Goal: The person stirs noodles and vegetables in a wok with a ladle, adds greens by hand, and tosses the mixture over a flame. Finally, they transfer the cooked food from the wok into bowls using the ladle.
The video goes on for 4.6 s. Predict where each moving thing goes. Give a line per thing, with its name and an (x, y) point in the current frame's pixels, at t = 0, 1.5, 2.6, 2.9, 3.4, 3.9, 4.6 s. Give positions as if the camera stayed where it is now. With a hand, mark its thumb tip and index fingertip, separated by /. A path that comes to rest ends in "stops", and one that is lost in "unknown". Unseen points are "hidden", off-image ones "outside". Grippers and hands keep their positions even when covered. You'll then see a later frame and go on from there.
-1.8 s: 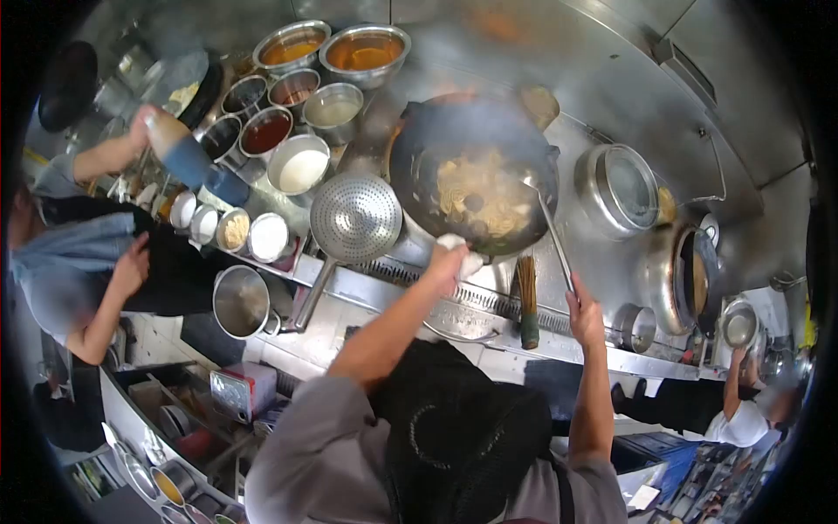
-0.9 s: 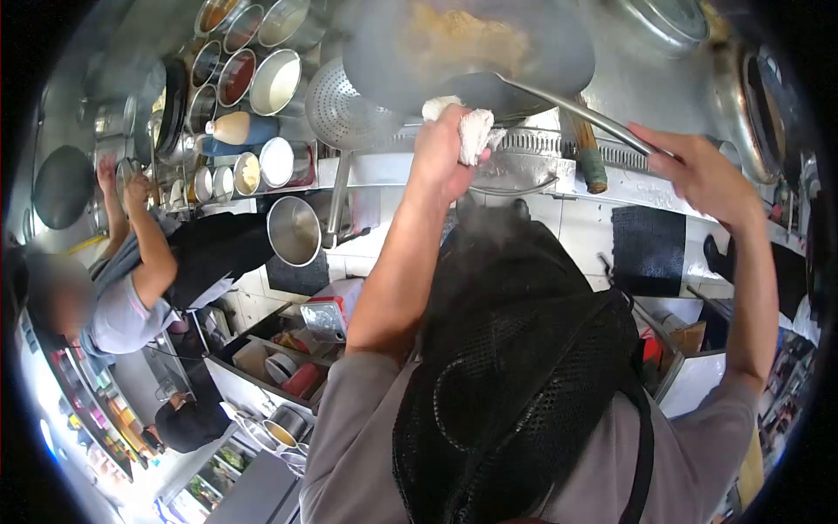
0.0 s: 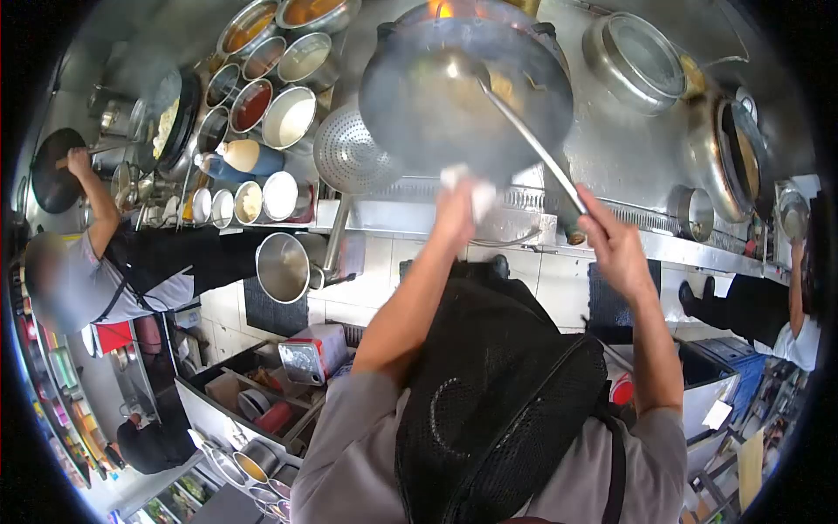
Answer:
long-handled steel ladle: (515, 121) (515, 144) (529, 133) (529, 132) (530, 138) (518, 120) (541, 164)
white cloth: (469, 189) (448, 178) (450, 189) (455, 192) (458, 224) (456, 189) (458, 189)
stir-fried noodles with vegetables: (465, 89) (457, 93) (463, 109) (461, 105) (454, 107) (463, 100) (464, 85)
left hand: (472, 173)/(474, 169) (451, 178)/(452, 170) (455, 184)/(453, 171) (457, 180)/(457, 174) (461, 193)/(461, 186) (459, 178)/(461, 173) (463, 179)/(471, 180)
right hand: (583, 220)/(583, 186) (571, 202)/(560, 166) (571, 185)/(557, 154) (578, 179)/(567, 148) (586, 180)/(576, 146) (566, 178)/(562, 149) (621, 202)/(606, 177)

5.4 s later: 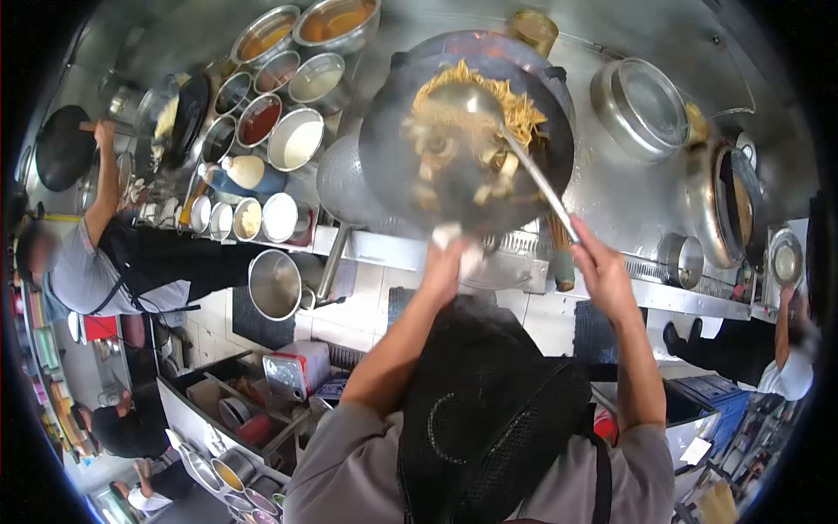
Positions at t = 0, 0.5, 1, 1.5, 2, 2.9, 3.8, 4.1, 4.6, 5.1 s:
large black wok: (466, 139) (475, 107) (460, 138) (472, 130) (469, 141) (469, 141) (469, 144) (464, 140) (475, 110) (473, 105)
long-handled steel ladle: (524, 159) (545, 208) (512, 182) (504, 178) (552, 183) (531, 216) (530, 181) (532, 161) (555, 203) (503, 128)
white cloth: (458, 246) (464, 190) (447, 226) (455, 210) (453, 250) (458, 208) (454, 215) (461, 245) (465, 190) (468, 190)
stir-fried noodles with vegetables: (477, 124) (474, 107) (453, 132) (470, 140) (461, 134) (477, 142) (468, 121) (463, 116) (467, 113) (460, 113)
left hand: (466, 235)/(465, 221) (469, 180)/(468, 172) (454, 207)/(455, 195) (461, 206)/(458, 199) (461, 227)/(459, 213) (464, 203)/(469, 197) (460, 215)/(464, 214) (469, 232)/(467, 222) (465, 179)/(465, 173) (469, 183)/(462, 176)
right hand: (574, 243)/(574, 210) (568, 277)/(575, 248) (559, 230)/(559, 199) (552, 229)/(550, 203) (595, 234)/(588, 206) (599, 265)/(590, 238) (576, 233)/(570, 210) (576, 245)/(577, 215) (574, 274)/(579, 251) (520, 150)/(523, 142)

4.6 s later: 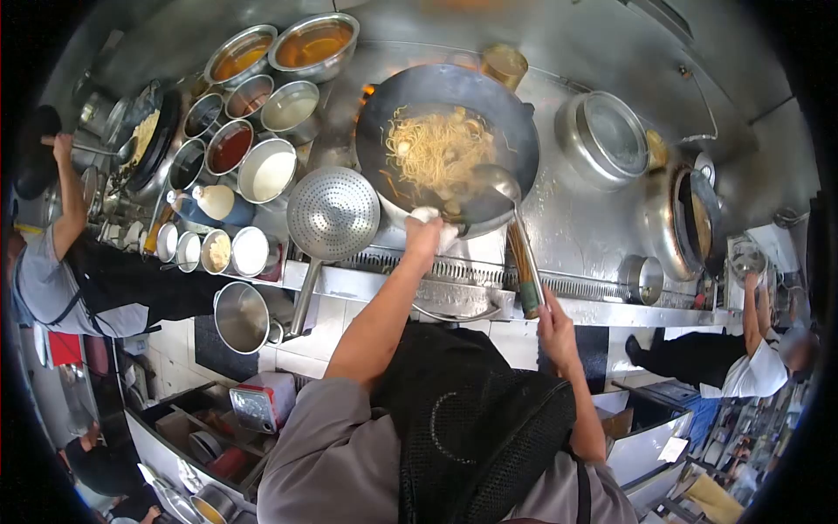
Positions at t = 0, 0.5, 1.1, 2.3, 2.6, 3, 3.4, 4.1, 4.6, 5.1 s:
large black wok: (446, 147) (444, 142) (444, 150) (445, 191) (450, 157) (442, 138) (443, 141) (454, 141) (455, 188) (458, 192)
long-handled steel ladle: (524, 238) (474, 167) (556, 203) (500, 211) (510, 154) (429, 84) (338, 53) (486, 182) (538, 238) (527, 260)
white cloth: (435, 225) (437, 226) (439, 229) (440, 302) (442, 233) (446, 227) (449, 229) (443, 228) (455, 280) (451, 277)
stir-fried noodles with vegetables: (440, 151) (432, 150) (453, 165) (452, 131) (449, 159) (438, 150) (429, 154) (464, 144) (472, 158) (468, 162)
left hand: (435, 215)/(434, 209) (439, 219)/(431, 211) (445, 219)/(445, 213) (447, 280)/(445, 269) (448, 219)/(450, 215) (459, 219)/(442, 218) (457, 221)/(441, 221) (452, 220)/(450, 213) (465, 247)/(466, 237) (454, 266)/(457, 264)
right hand: (543, 304)/(546, 283) (491, 189)/(493, 180) (588, 248)/(588, 224) (543, 267)/(541, 240) (564, 257)/(564, 227) (458, 140)/(460, 112) (364, 68)/(363, 53) (534, 218)/(529, 195) (598, 276)/(591, 250) (587, 295)/(574, 270)

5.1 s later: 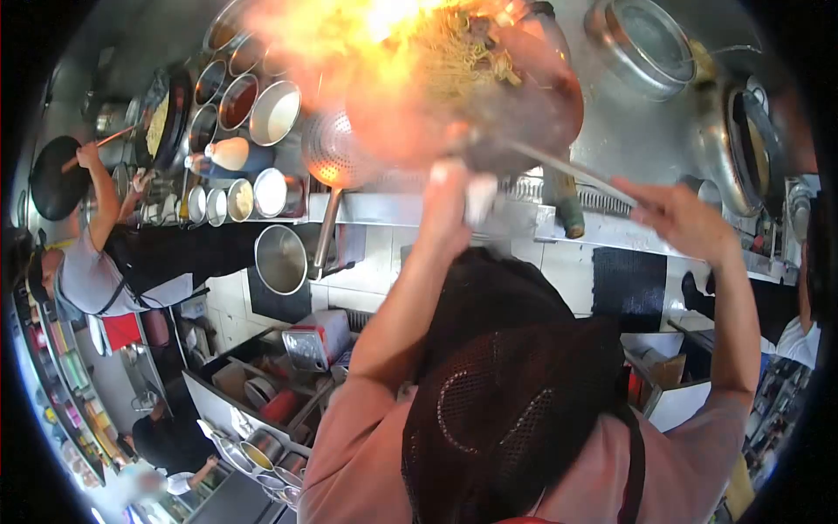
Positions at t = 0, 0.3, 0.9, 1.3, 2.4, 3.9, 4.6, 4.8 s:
large black wok: (461, 92) (460, 97) (455, 50) (458, 75) (444, 110) (449, 102) (456, 122) (459, 107)
long-handled steel ladle: (550, 161) (514, 112) (513, 107) (499, 118) (535, 135) (518, 141) (523, 186) (516, 140)
white cloth: (466, 187) (462, 217) (465, 138) (457, 167) (447, 218) (453, 191) (459, 218) (453, 214)
stir-fried noodles with vegetables: (461, 55) (452, 27) (455, 54) (460, 89) (430, 108) (446, 86) (454, 88) (457, 87)
left hand: (468, 174)/(473, 172) (470, 194)/(467, 182) (472, 128)/(473, 122) (464, 168)/(461, 150) (453, 201)/(453, 187) (457, 186)/(462, 181) (457, 201)/(463, 191) (457, 192)/(459, 188)
right hand: (627, 206)/(610, 174) (569, 181)/(566, 146) (553, 169)/(551, 136) (570, 173)/(561, 138) (587, 188)/(578, 153) (579, 211)/(566, 173) (591, 239)/(580, 203) (572, 202)/(565, 168)

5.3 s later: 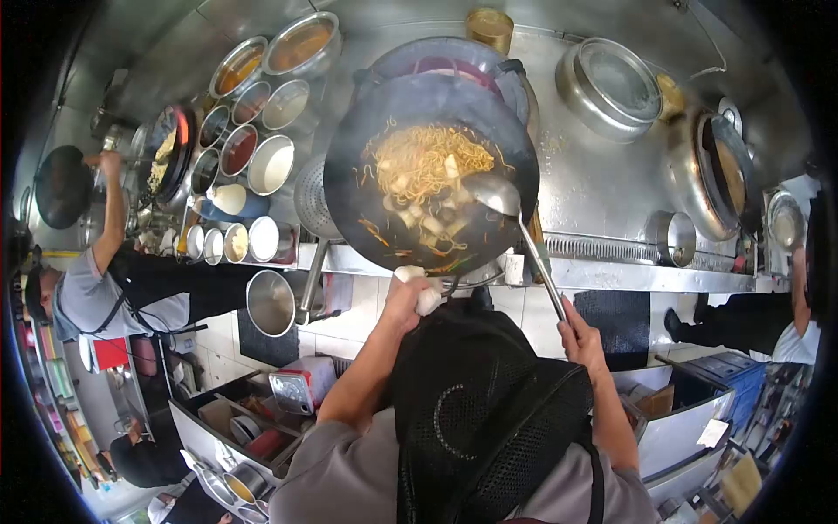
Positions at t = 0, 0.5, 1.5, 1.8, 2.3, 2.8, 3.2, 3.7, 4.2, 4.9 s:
large black wok: (431, 173) (421, 174) (496, 322) (542, 445) (522, 507) outside outside outside outside outside
long-handled steel ladle: (532, 248) (498, 274) (480, 461) outside outside outside outside outside outside outside
white cloth: (420, 288) (403, 277) (400, 366) (452, 427) (464, 445) (488, 468) (499, 476) (501, 478) (507, 480) (517, 475)
stir-fried noodles with vegetables: (427, 174) (414, 174) (499, 308) (544, 446) (516, 509) outside outside outside stops
left hand: (426, 274)/(428, 260) (410, 269)/(413, 256) (412, 368)/(416, 361) (453, 423)/(456, 421) (471, 455)/(475, 455) (488, 478)/(497, 480) (497, 485)/(506, 488) (501, 488)/(510, 489) (506, 487)/(512, 492) (517, 486)/(520, 490)
right hand: (562, 321)/(567, 295) (506, 339)/(521, 317) (464, 499)/(471, 477) outside outside outside (389, 514)/(400, 521) outside outside outside

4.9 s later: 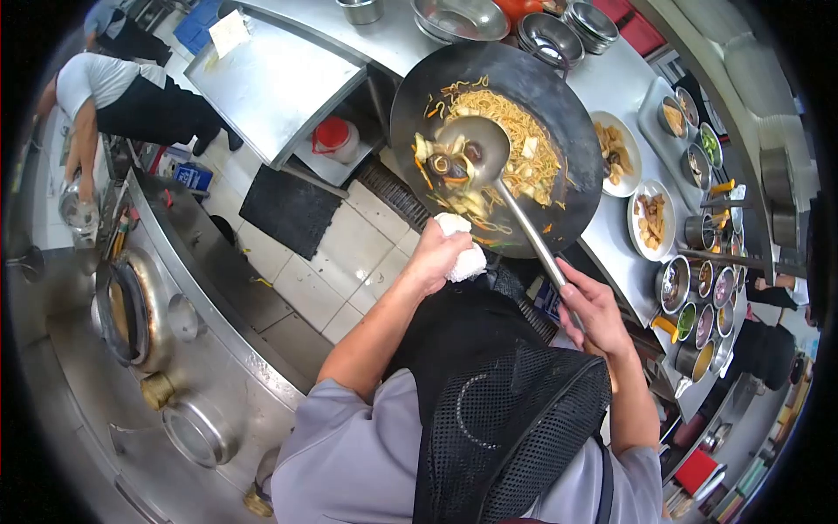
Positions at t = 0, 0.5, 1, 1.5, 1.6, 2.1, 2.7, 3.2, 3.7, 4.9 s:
large black wok: (496, 149) (499, 149) (516, 153) (522, 156) (522, 156) (511, 151) (499, 150) stops
long-handled steel ladle: (526, 225) (529, 240) (665, 276) (668, 290) (675, 284) (568, 210) (540, 224) (554, 226) (575, 212) (597, 217)
white cloth: (461, 249) (457, 245) (456, 254) (459, 254) (464, 254) (468, 256) (444, 240) (456, 253) stops
stir-fried noodles with vegetables: (500, 147) (502, 146) (511, 158) (518, 158) (520, 161) (506, 154) (483, 156) (487, 167) (486, 163) (492, 169)
left hand: (469, 238)/(472, 224) (466, 239)/(468, 222) (467, 247)/(470, 232) (471, 246)/(474, 233) (475, 248)/(478, 235) (475, 249)/(480, 231) (452, 235)/(460, 215) (462, 247)/(464, 225) stops
right hand: (566, 288)/(558, 264) (579, 288)/(562, 268) (647, 331)/(658, 309) (641, 326)/(662, 311) (641, 329)/(664, 315) (570, 264)/(582, 235) (578, 305)/(574, 268) (585, 299)/(588, 266) (581, 275)/(588, 246) (606, 292)/(618, 259)

